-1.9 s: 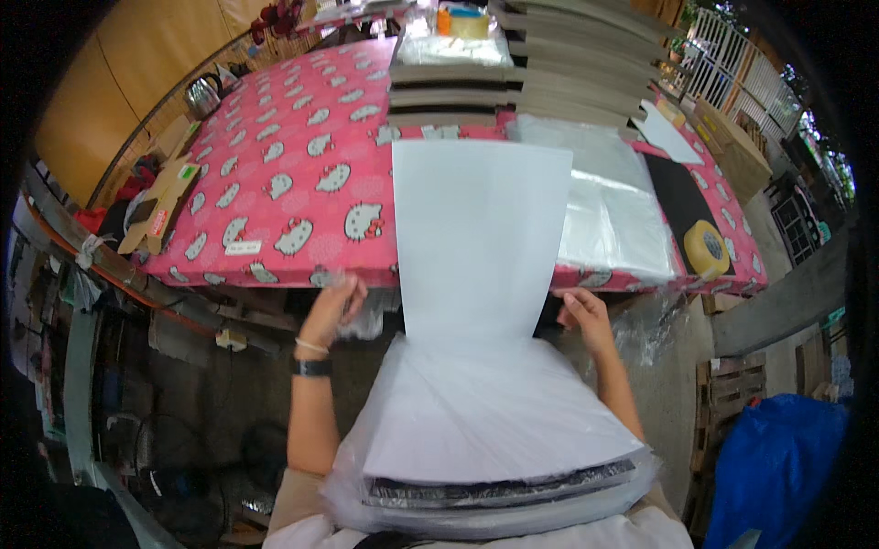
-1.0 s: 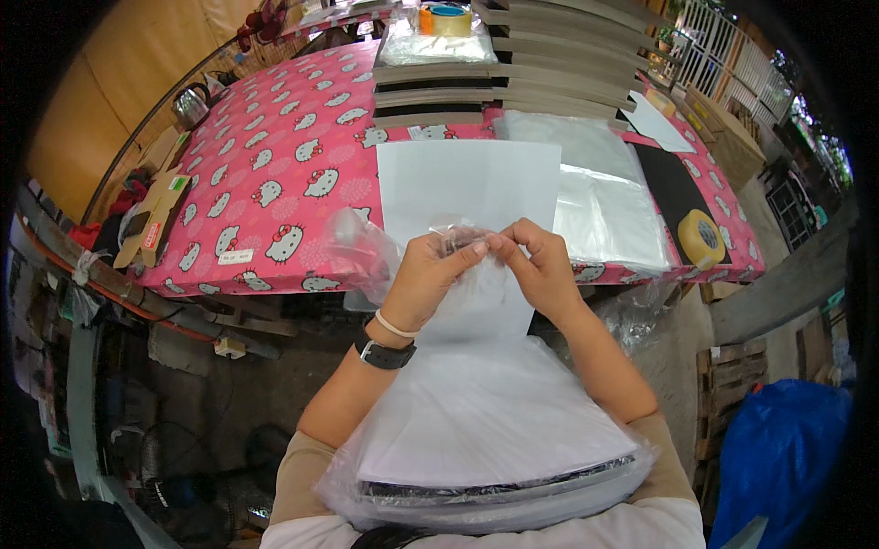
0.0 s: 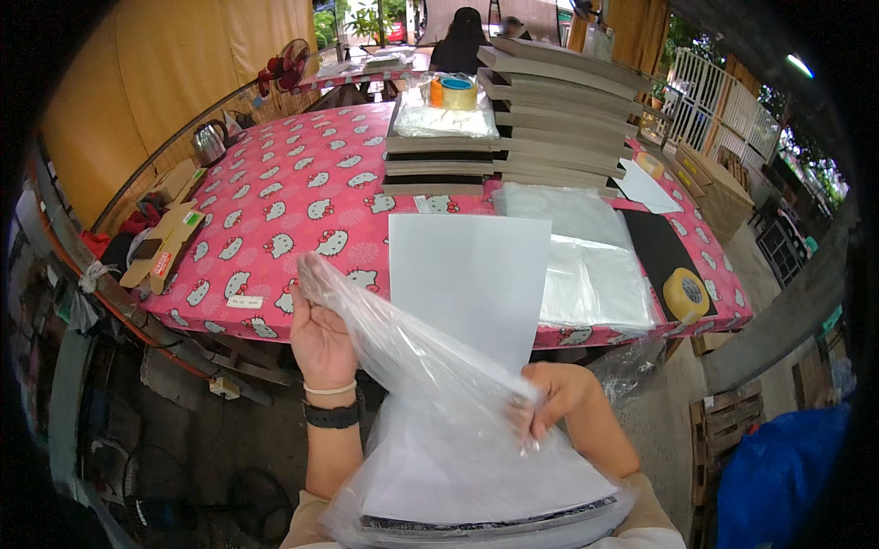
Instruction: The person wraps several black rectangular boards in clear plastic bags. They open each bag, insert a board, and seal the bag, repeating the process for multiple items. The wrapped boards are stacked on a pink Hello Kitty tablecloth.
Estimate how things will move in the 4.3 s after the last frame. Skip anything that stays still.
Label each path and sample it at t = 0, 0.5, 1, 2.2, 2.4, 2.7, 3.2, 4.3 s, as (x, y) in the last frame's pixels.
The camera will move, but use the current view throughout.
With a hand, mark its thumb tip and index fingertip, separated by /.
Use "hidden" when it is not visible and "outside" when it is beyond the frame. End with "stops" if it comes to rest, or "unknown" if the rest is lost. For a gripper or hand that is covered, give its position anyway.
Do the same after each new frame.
clear plastic bag: (426, 364) (426, 331) (479, 282) (468, 476) (469, 477) (468, 476) (483, 471) (483, 471)
clear plastic bag: hidden hidden hidden (596, 282) (594, 281) (593, 277) (600, 250) (487, 357)
black and white board: (467, 288) (467, 288) (471, 321) (480, 466) stops
left hand: (315, 289)/(346, 273) (324, 290)/(353, 268) (385, 261)/(387, 230) (384, 390)/(381, 383) (381, 393)/(379, 387) (381, 395)/(377, 386) (345, 319)/(325, 296) (459, 301)/(473, 324)
right hand: (542, 413)/(528, 416) (563, 335)/(550, 324) (570, 275)/(568, 263) (550, 312)/(548, 309) (556, 296)/(558, 302) (575, 284)/(573, 291) (636, 236)/(628, 238) (505, 309)/(498, 318)

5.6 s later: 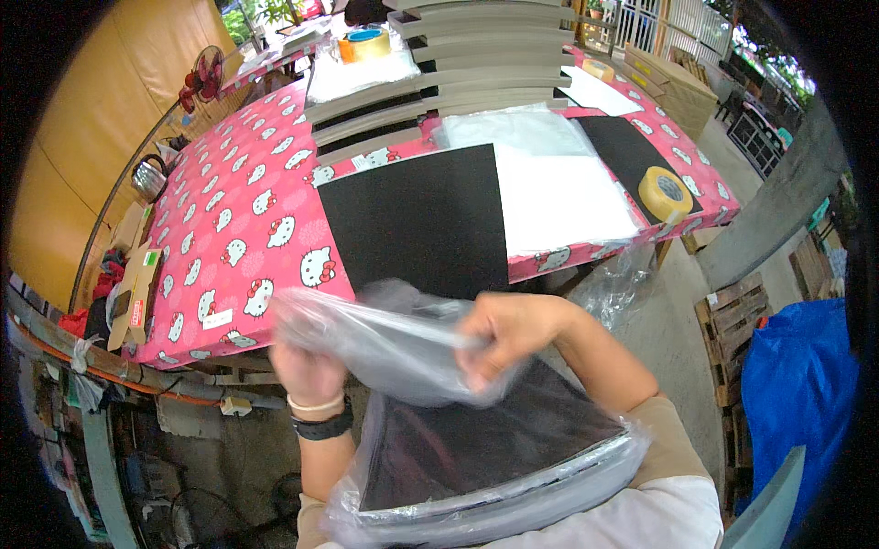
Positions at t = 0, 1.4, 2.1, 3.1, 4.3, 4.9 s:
clear plastic bag: (398, 343) (414, 211) (437, 279) (383, 334) (486, 423) (485, 428)
black and white board: (419, 233) (423, 263) (441, 297) (402, 335) (484, 421) (482, 427)
left hand: (283, 316)/(309, 297) (333, 209)/(327, 175) (358, 299)/(367, 293) (332, 290)/(297, 246) (392, 359)/(395, 368) (348, 334)/(339, 329)
right hand: (482, 382)/(476, 372) (516, 178)/(504, 145) (551, 276)/(542, 266) (585, 230)/(578, 206) (532, 328)/(532, 333) (539, 254)/(547, 239)

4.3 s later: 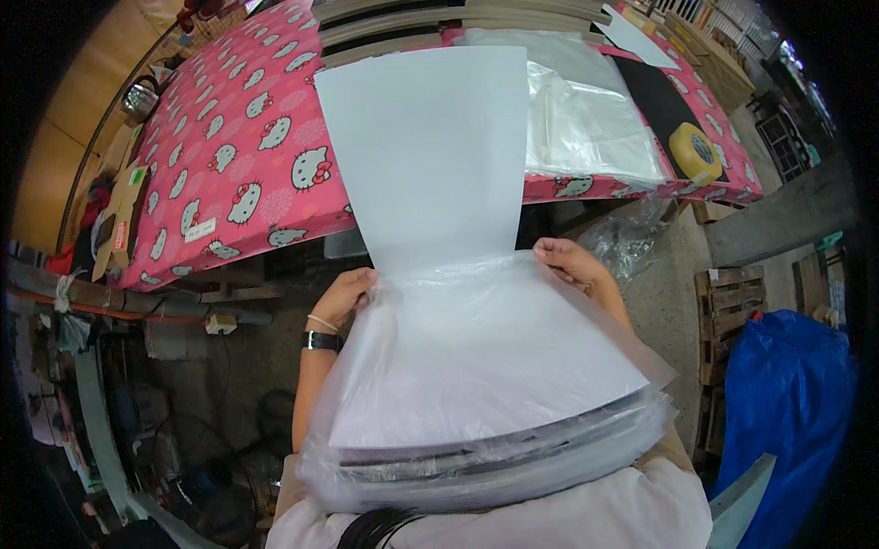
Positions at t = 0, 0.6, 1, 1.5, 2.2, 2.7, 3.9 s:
clear plastic bag: (584, 126) (584, 126) (588, 146) (399, 194) (465, 218) (462, 219) (424, 232)
left hand: (379, 276)/(382, 286) (333, 248)/(323, 242) (465, 197)/(433, 120) (263, 175)/(268, 170) (451, 190)/(444, 185) (449, 184)/(453, 179) (325, 201)/(350, 224)
right hand: (535, 256)/(534, 261) (554, 175)/(565, 160) (534, 160)/(523, 139) (544, 187)/(541, 175) (480, 183)/(474, 177) (461, 193)/(471, 198) (554, 139)/(541, 142)

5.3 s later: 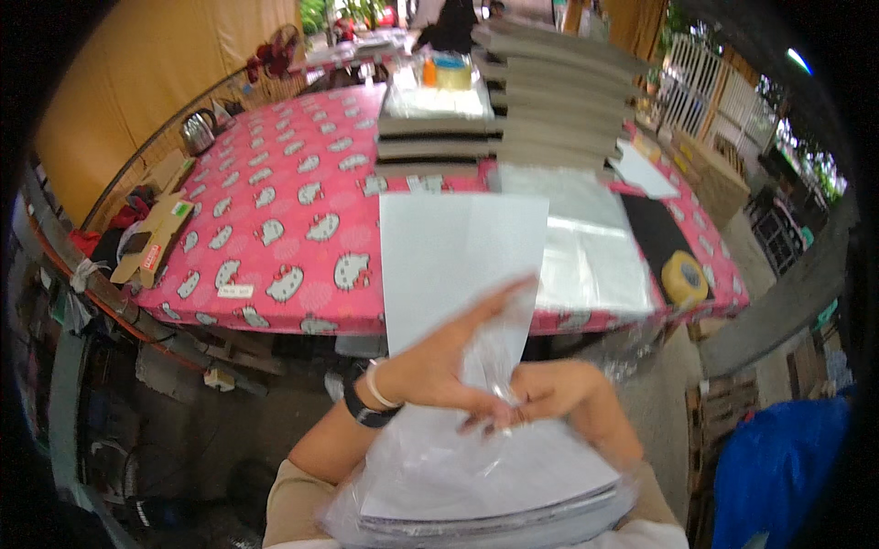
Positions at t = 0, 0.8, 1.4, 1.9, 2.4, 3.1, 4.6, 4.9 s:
clear plastic bag: (492, 377) (493, 386) (463, 224) (467, 294) (466, 298) (482, 471) (469, 461) (475, 460)
clear plastic bag: hidden hidden hidden hidden hidden (586, 269) (585, 263) (599, 245)
black and white board: (457, 274) (457, 274) (456, 290) (460, 323) (463, 302) (479, 469) (474, 456) (474, 456)
left hand: (502, 402)/(510, 286) (345, 387)/(398, 396) (374, 207)/(372, 177) (332, 260)/(349, 258) (371, 339)/(374, 353) (391, 410)/(396, 407) (377, 375)/(372, 373) (344, 357)/(328, 348)
right hand: (506, 418)/(485, 418) (619, 309)/(592, 300) (544, 228)/(545, 196) (561, 267)/(550, 260) (545, 352)/(542, 348) (545, 380)/(540, 374) (553, 273)/(552, 279) (656, 246)/(649, 248)

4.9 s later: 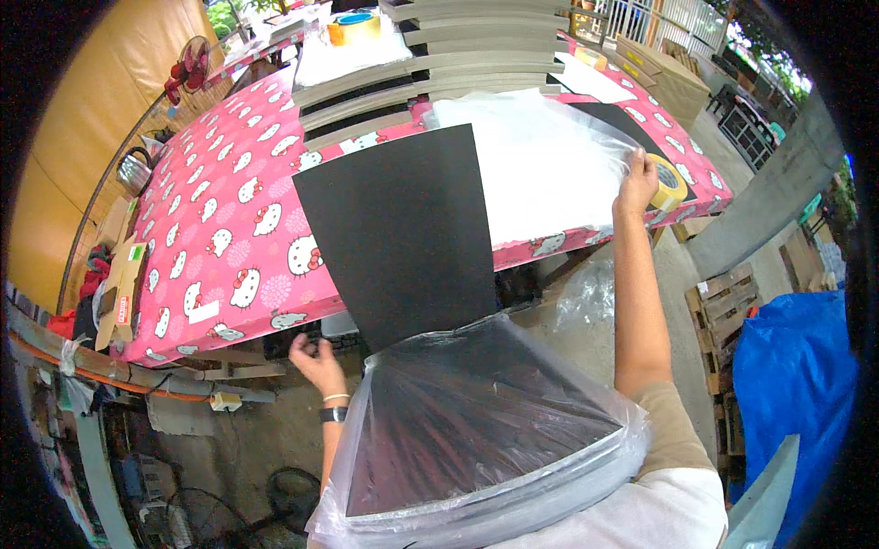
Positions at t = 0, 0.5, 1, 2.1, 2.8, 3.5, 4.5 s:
clear plastic bag: (556, 158) (533, 230) (446, 292) (403, 322) (487, 229) (436, 354) (375, 246)
clear plastic bag: hidden hidden hidden hidden (161, 387) (248, 335) (271, 238)
left hand: (321, 344)/(304, 340) (486, 296)/(438, 196) (432, 270)/(431, 260) (353, 276)/(390, 281) (194, 368)/(179, 353) (291, 380)/(343, 355) (302, 253)/(292, 218)
right hand: (621, 148)/(613, 151) (453, 256)/(450, 253) (451, 256)/(460, 266) (449, 253)/(454, 272) (520, 170)/(502, 183) (620, 187)/(549, 152) (519, 175)/(511, 167)

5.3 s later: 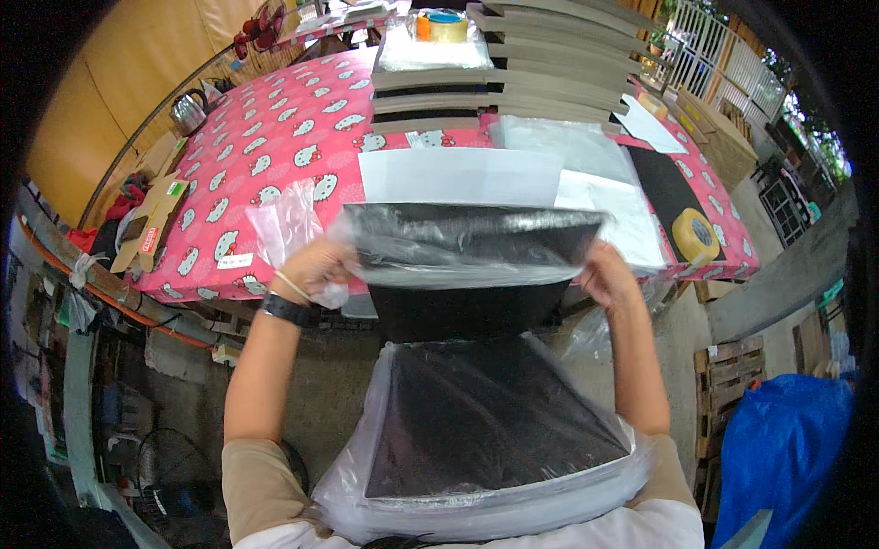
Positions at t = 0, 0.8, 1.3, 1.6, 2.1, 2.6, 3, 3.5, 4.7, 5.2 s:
clear plastic bag: (470, 247) (486, 412) stops
clear plastic bag: (291, 233) (349, 308) (440, 247) (400, 241) (463, 305) (474, 299) (475, 295) (469, 300) (511, 261) (473, 178)
black and white board: (467, 277) (485, 412) stops
black and white board: (460, 178) (460, 178) (460, 178) (460, 178) (460, 178) (460, 178) (460, 178) (460, 178) (460, 178) (469, 250)
left hand: (355, 266)/(357, 263) (362, 307)/(364, 306) (456, 219)/(482, 198) (468, 235)/(485, 219) (481, 252)/(484, 248) (420, 278)/(440, 286) (474, 260)/(479, 241) (406, 272)/(398, 259) (356, 245)/(371, 230) (371, 178)/(377, 156)
right hand: (575, 247)/(564, 238) (542, 310)/(549, 313) (491, 239)/(485, 234) (485, 241)/(487, 248) (489, 254)/(495, 260) (501, 238)/(504, 248) (488, 246)/(496, 254) (563, 223)/(557, 253) (625, 230)/(599, 197) (564, 177)/(560, 170)

